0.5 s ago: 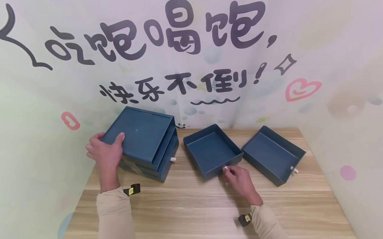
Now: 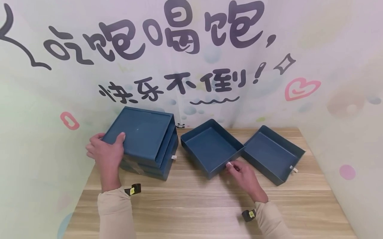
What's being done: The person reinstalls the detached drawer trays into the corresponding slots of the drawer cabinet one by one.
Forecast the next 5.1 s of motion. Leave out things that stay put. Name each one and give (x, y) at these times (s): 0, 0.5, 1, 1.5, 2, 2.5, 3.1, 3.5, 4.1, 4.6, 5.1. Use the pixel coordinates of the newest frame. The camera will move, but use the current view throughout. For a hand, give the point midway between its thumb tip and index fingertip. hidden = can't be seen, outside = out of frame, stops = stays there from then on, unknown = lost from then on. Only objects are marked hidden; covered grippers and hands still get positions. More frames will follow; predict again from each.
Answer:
blue drawer tray: (212, 148) (208, 148) (205, 151) (201, 154) (198, 157) (195, 159) (192, 159) (191, 159) (189, 156) (188, 156) (186, 155)
right hand: (226, 167) (228, 165) (226, 167) (223, 170) (221, 172) (218, 172) (216, 171) (214, 168) (213, 162) (211, 159) (208, 160)

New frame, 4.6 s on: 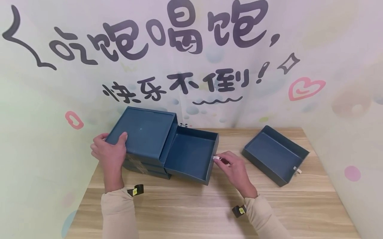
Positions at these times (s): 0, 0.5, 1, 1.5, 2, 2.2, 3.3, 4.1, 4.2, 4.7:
blue drawer tray: (190, 155) (188, 155) (187, 155) (185, 154) (184, 154) (184, 154) (181, 153) (179, 152) stops
right hand: (213, 159) (210, 160) (209, 160) (205, 158) (203, 156) (202, 156) (195, 154) (191, 153) stops

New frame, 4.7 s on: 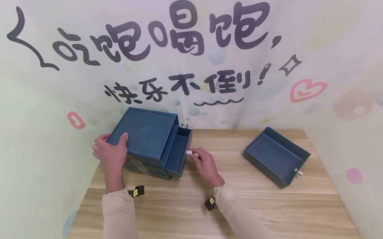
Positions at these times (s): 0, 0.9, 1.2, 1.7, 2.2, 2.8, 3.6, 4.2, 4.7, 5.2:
right hand: (189, 153) (184, 153) (182, 152) (180, 152) (179, 152) (177, 152) (177, 151) (181, 148) (200, 141) (239, 139)

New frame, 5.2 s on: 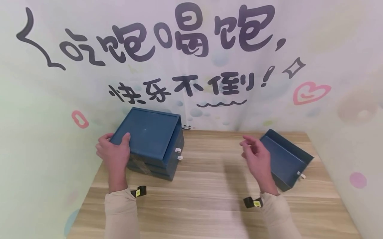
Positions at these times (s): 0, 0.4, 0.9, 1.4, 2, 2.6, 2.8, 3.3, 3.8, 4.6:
right hand: (242, 140) (272, 147) (299, 160) (314, 173) (302, 173) (301, 173) (301, 174) (300, 174) stops

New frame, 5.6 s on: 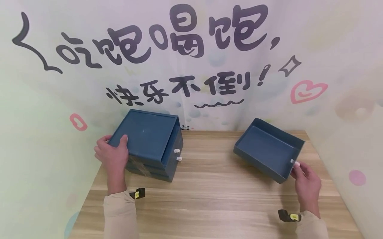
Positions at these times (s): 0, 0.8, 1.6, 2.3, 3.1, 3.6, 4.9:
blue drawer tray: (269, 149) (253, 144) (233, 145) (223, 145) (210, 145) (204, 148) (197, 148)
right hand: (294, 162) (279, 155) (262, 153) (252, 151) (241, 151) (235, 153) (227, 153)

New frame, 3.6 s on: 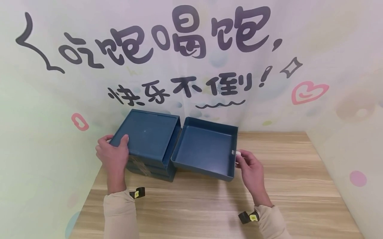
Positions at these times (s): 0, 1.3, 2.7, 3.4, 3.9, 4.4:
blue drawer tray: (205, 148) (198, 149) (192, 148) (189, 148) (188, 147) (185, 146)
right hand: (236, 154) (228, 153) (222, 151) (217, 150) (213, 149) (208, 149)

